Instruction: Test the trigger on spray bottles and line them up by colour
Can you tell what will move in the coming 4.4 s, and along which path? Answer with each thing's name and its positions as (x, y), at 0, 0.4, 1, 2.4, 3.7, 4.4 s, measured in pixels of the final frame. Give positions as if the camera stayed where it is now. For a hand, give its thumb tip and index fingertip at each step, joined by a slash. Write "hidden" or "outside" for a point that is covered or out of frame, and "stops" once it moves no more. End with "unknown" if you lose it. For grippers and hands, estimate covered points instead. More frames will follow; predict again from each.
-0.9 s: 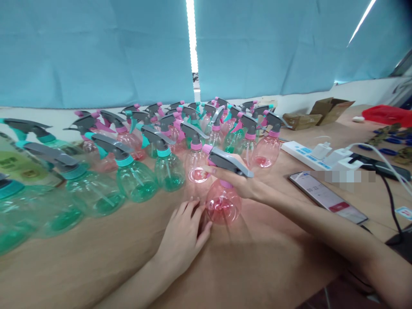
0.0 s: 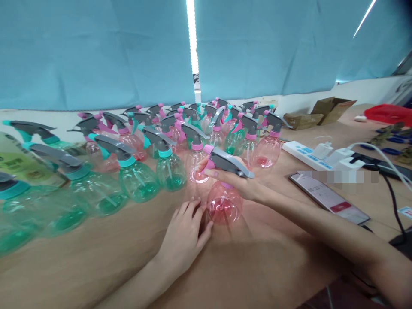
right hand: (208, 174)/(208, 175) (207, 175)/(208, 175) (207, 174)/(205, 173) (207, 173)/(216, 176) (206, 173)/(216, 178) (207, 173)/(226, 176)

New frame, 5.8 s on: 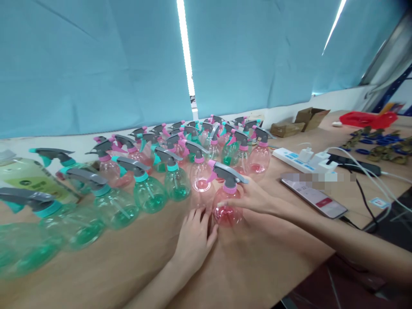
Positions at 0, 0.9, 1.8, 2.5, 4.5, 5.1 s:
pink spray bottle with grey trigger head: (228, 199) (223, 169) (223, 161) stops
pink spray bottle with grey trigger head: (242, 155) (242, 155) (242, 155) (240, 155) (231, 210) (230, 210)
left hand: (213, 224)/(212, 213) (211, 223)/(210, 210) (219, 216)/(221, 201) (232, 203)/(235, 193) (209, 242)/(202, 216) (209, 238)/(203, 216)
right hand: (220, 205)/(216, 181) (219, 164)/(221, 154) (248, 155)/(250, 149) (235, 155)/(238, 149) (218, 187)/(223, 194) (218, 187)/(224, 194)

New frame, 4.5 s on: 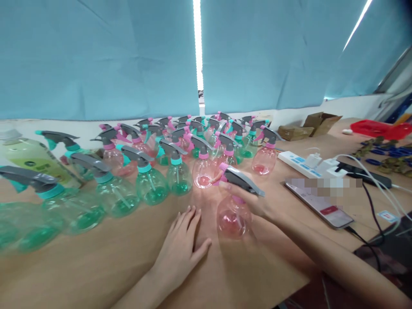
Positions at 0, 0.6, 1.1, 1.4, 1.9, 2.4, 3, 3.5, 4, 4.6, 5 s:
pink spray bottle with grey trigger head: (234, 209) (234, 207) (225, 199) (219, 198) (220, 196) stops
left hand: (207, 239)/(202, 212) (208, 235)/(203, 212) (211, 228)/(207, 209) stops
right hand: (223, 184)/(227, 192) (222, 183)/(228, 191) (214, 180)/(224, 185) (207, 179)/(209, 182) (207, 179)/(205, 176) (207, 180)/(205, 177) (207, 176)/(223, 180) (208, 178)/(217, 180) (208, 179)/(217, 182) (208, 179)/(210, 175) (208, 178)/(210, 179)

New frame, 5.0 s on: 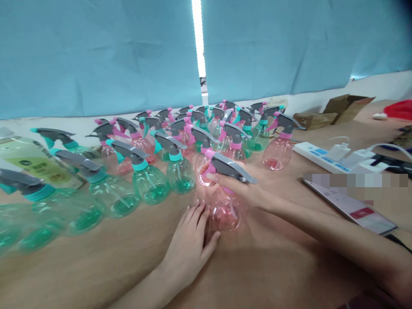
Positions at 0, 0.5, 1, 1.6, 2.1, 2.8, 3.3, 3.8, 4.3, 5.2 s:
right hand: (209, 177)/(212, 178) (208, 172)/(230, 179) (209, 173)/(231, 178) (210, 176)/(215, 181) (209, 176)/(217, 180) (208, 174)/(224, 178) (209, 177)/(224, 179) (208, 175)/(228, 180) (211, 174)/(225, 180) (211, 177)/(229, 180)

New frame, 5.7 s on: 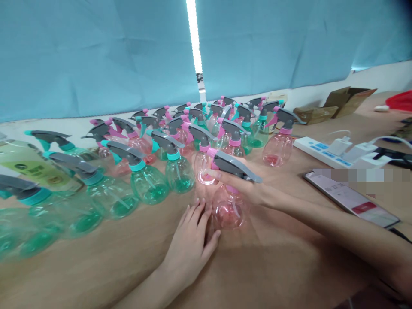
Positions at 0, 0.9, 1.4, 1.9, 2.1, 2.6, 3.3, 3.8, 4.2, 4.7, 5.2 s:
pink spray bottle with grey trigger head: (230, 197) (229, 197) (228, 198) (231, 198) (242, 198) (280, 164) (259, 145) stops
pink spray bottle with grey trigger head: (279, 142) (279, 142) (279, 142) (279, 142) (279, 142) (279, 142) (279, 142) (279, 142) (280, 138) (308, 132) (270, 183)
left hand: (217, 230)/(214, 212) (217, 231)/(213, 211) (217, 231)/(213, 212) (213, 227)/(211, 211) (213, 226)/(211, 207) (216, 222)/(214, 205) (235, 210)/(235, 197) (239, 204)/(238, 191) (239, 203)/(238, 190) (240, 202)/(239, 189) (229, 210)/(230, 201)
right hand: (209, 173)/(228, 178) (209, 174)/(226, 179) (209, 173)/(215, 176) (214, 205)/(209, 171) (231, 210)/(225, 168) (273, 166)/(274, 156) (253, 146)/(259, 136) (286, 135)/(288, 138) (274, 141)/(279, 127) (298, 133)/(299, 129) (264, 194)/(265, 179)

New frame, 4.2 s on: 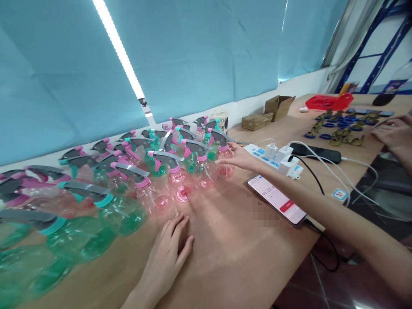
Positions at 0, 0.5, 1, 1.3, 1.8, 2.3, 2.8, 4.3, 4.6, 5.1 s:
pink spray bottle with grey trigger head: (224, 157) (238, 154) (203, 218) (184, 236) (170, 253) (165, 250) (155, 249) (150, 253) (150, 255) (147, 258)
left hand: (189, 236)/(189, 220) (189, 235)/(190, 220) (178, 249)/(181, 235) (158, 267)/(163, 249) (151, 277)/(157, 259) stops
right hand: (217, 163)/(222, 147) (227, 159)/(231, 151) (191, 235)/(198, 213) (172, 261)/(179, 229) (163, 244)/(163, 210) (163, 231)/(164, 227) (154, 230)/(159, 225) (143, 236)/(123, 231) (144, 234)/(138, 235) (145, 236)/(124, 235)

